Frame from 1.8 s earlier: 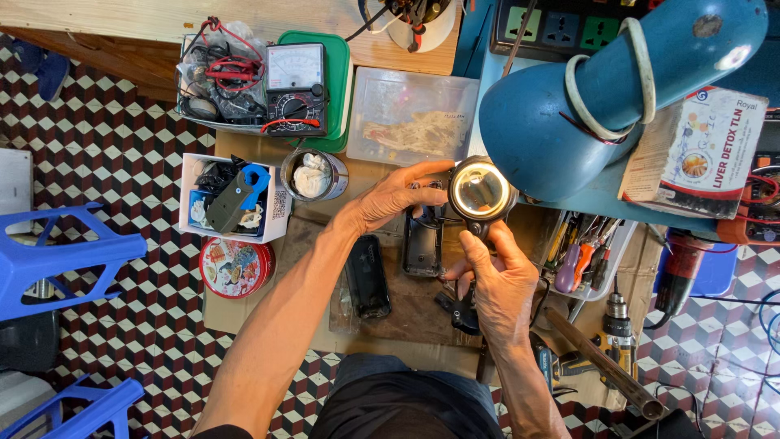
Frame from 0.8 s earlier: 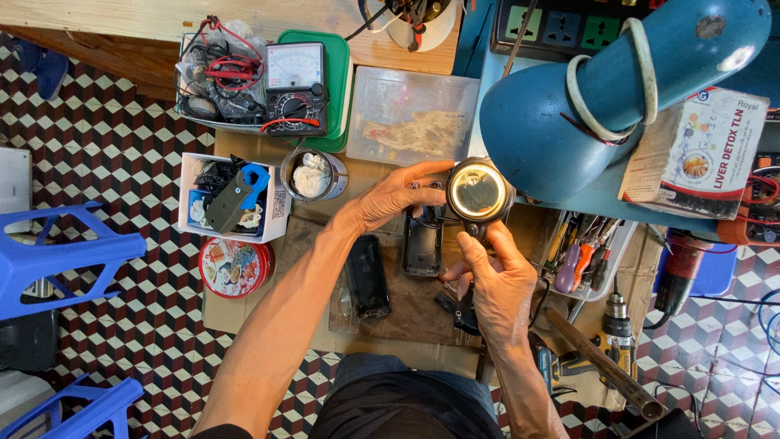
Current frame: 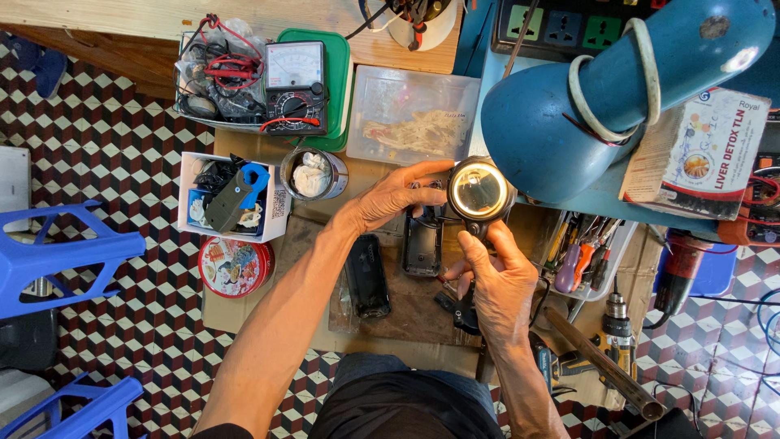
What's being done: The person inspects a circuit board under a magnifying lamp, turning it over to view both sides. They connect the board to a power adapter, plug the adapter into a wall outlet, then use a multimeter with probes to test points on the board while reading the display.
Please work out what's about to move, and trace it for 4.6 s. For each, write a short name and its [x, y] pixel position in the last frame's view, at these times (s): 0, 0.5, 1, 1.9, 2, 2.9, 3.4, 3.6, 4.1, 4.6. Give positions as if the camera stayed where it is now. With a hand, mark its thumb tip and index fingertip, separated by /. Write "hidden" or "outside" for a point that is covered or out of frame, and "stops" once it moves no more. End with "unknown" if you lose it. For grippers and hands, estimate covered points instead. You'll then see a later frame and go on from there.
magnifying glass on a clip stand: [477, 215] [474, 217] [511, 290] [403, 85] [407, 80] [396, 108] stops
circuit board: [442, 185] [440, 187] [416, 211] [364, 238] [363, 240] [344, 275] [294, 294] [286, 298] [232, 305] [313, 273]
black power cord: hidden hidden [470, 251] [470, 251] [470, 251] [481, 273] [453, 289] [452, 290] [530, 263] [507, 248]
left hand: [442, 197]/[454, 166] [441, 197]/[452, 164] [405, 239]/[404, 190] [373, 269]/[324, 216] [374, 271]/[325, 217] [356, 319]/[281, 264] [330, 327]/[224, 309] [324, 332]/[219, 310] [290, 332]/[166, 329] [345, 302]/[274, 261]
right hand: [466, 238]/[470, 214] [464, 242]/[467, 218] [490, 304]/[490, 282] [402, 96]/[408, 94] [407, 95]/[412, 98] [518, 277]/[511, 258] [483, 354]/[468, 335] [497, 359]/[487, 344] [626, 402]/[623, 379] [555, 333]/[539, 312]

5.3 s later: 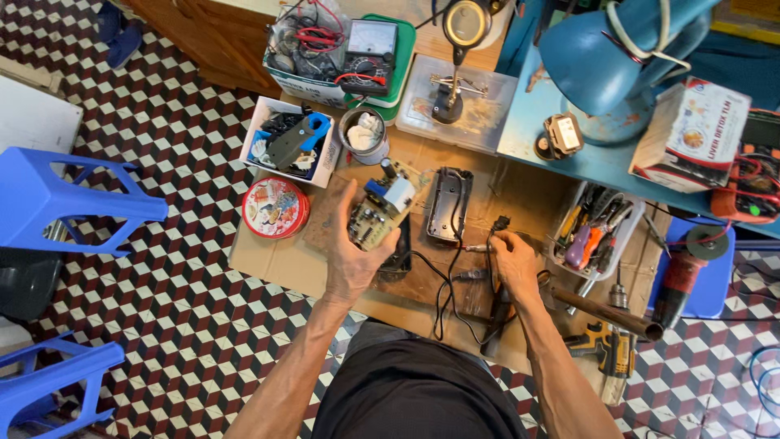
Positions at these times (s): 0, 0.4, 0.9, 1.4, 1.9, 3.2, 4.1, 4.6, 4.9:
circuit board: [381, 205] [444, 207] [480, 208] [480, 191] [461, 193] [455, 200] [458, 204] [453, 199] [451, 200]
black power cord: [453, 274] [469, 279] [479, 281] [474, 278] [465, 275] [467, 268] [470, 271] [465, 271] [463, 273]
left hand: [396, 234]/[355, 184] [432, 242]/[419, 171] [456, 236]/[479, 172] [441, 212]/[425, 161] [453, 195]/[462, 198] [454, 210]/[459, 208] [439, 195]/[451, 198] stops
right hand: [495, 236]/[496, 232] [522, 198]/[492, 204] [522, 219]/[510, 220] [517, 209]/[504, 198] [497, 220]/[480, 210] [489, 222]/[502, 199] [502, 214]/[506, 197] [484, 221]/[485, 204] [482, 224]/[487, 207]

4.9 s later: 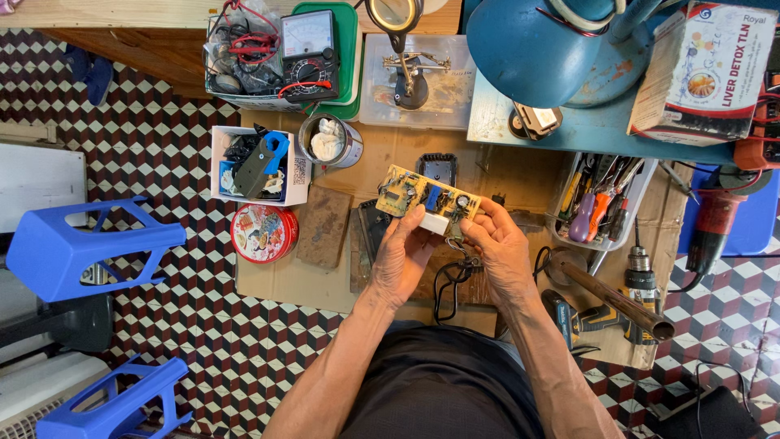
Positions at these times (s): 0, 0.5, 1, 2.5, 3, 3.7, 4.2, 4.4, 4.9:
circuit board: [428, 204] [428, 206] [427, 209] [432, 211] [446, 209] [446, 212] [448, 214] [452, 217] [453, 218]
left hand: [414, 210]/[428, 203] [411, 209]/[425, 203] [403, 206]/[417, 205] [420, 219]/[435, 213] [429, 229]/[441, 228] [420, 227]/[438, 223] [424, 221]/[438, 227] [430, 224]/[448, 226] [434, 225]/[451, 225]
right hand: [466, 222]/[472, 198] [469, 222]/[474, 201] [469, 216]/[465, 201] [479, 225]/[478, 204] [488, 229]/[488, 210] [486, 237]/[487, 217] [485, 244]/[486, 227] [489, 244]/[487, 224] [489, 245]/[493, 223]

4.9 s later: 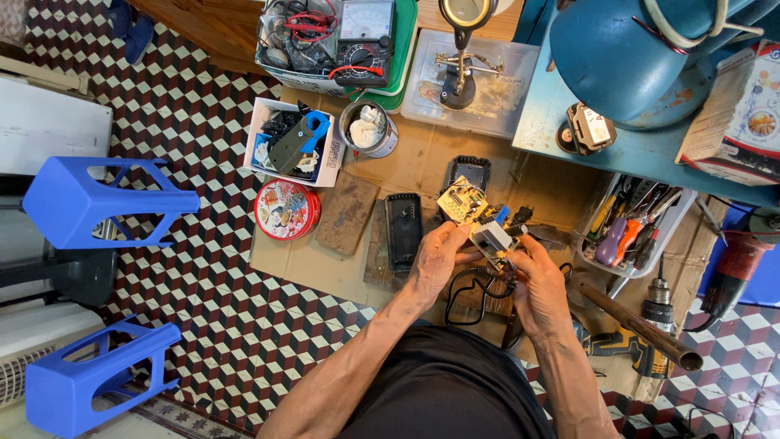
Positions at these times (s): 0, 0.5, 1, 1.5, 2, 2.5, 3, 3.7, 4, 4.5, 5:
circuit board: [481, 222] [483, 223] [483, 222] [489, 221] [480, 220] [479, 217] [482, 208] [496, 191] [496, 194] [490, 195] [471, 193]
black power cord: [473, 290] [473, 291] [472, 291] [475, 292] [472, 292] [470, 291] [474, 286] [486, 281] [485, 278] [483, 276] [477, 275]
left hand: [463, 226]/[479, 229] [466, 229]/[480, 234] [470, 232]/[484, 238] [478, 240]/[489, 236] [468, 233]/[476, 232] [460, 226]/[472, 229] [480, 221]/[477, 201] [497, 228]/[494, 191] [498, 230]/[495, 188] [487, 218]/[480, 188] [446, 204]/[470, 187]
right hand: [513, 254]/[518, 234] [514, 256]/[513, 235] [513, 257]/[510, 239] [513, 256]/[511, 237] [508, 258]/[512, 237] [507, 255]/[513, 235] [511, 244]/[519, 226] [512, 217]/[513, 190] [514, 221]/[515, 192] [539, 198]/[516, 190] [498, 218]/[489, 196]

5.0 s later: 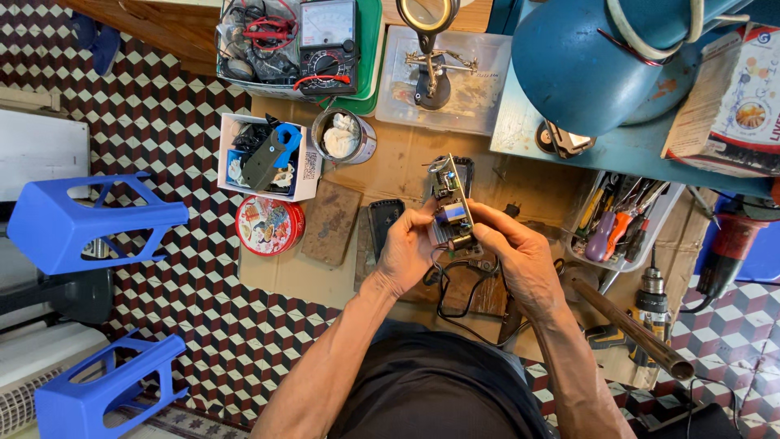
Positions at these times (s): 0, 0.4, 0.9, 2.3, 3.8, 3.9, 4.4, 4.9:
circuit board: [451, 202] [450, 209] [445, 209] [406, 218] [423, 221] [424, 221] [432, 220] [437, 223]
black power cord: [463, 287] [461, 290] [462, 290] [465, 247] [488, 254] stops
left hand: [427, 214]/[451, 194] [423, 214]/[456, 195] [416, 220]/[441, 193] [409, 217]/[449, 201] [431, 217]/[469, 212] [436, 221]/[472, 214] [431, 216]/[468, 212] [431, 216]/[465, 209]
right hand: [479, 228]/[470, 204] [482, 238]/[470, 216] [477, 250]/[466, 229] [440, 279]/[432, 250] [428, 284]/[423, 269] [428, 282]/[424, 269] [437, 281]/[429, 255] [443, 277]/[440, 256]

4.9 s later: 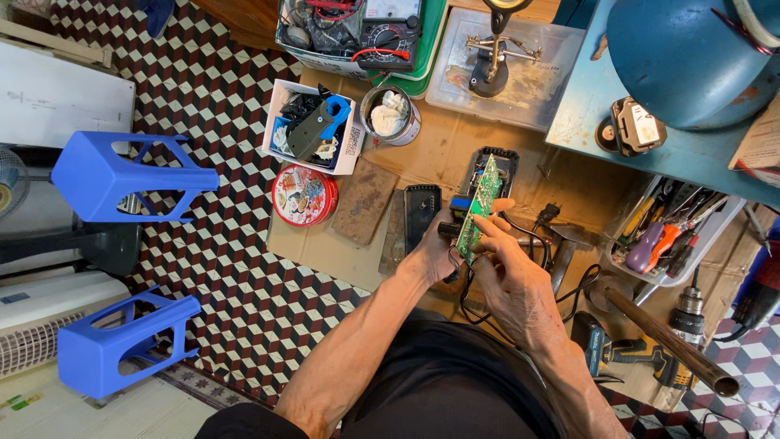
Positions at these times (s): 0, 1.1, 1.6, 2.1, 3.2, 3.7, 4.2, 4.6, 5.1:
circuit board: [479, 210] [508, 199] [498, 209] [496, 212] [494, 208] [496, 207] [495, 200] [492, 194] [495, 191]
black power cord: [531, 246] [489, 282] stops
left hand: [472, 203]/[507, 201] [491, 184]/[493, 199] [481, 183]/[486, 200] [473, 180]/[487, 198] [476, 180]/[487, 193] [478, 181]/[488, 190] [488, 186]/[481, 188] [486, 185]/[479, 181] [481, 192]/[479, 182]
right hand: [479, 264]/[480, 242] [548, 233]/[535, 211] [543, 226]/[526, 213] [541, 216]/[524, 210] [545, 216]/[529, 213] [548, 216]/[531, 213] [552, 212]/[538, 213] [546, 221]/[528, 210] [545, 221]/[532, 208]

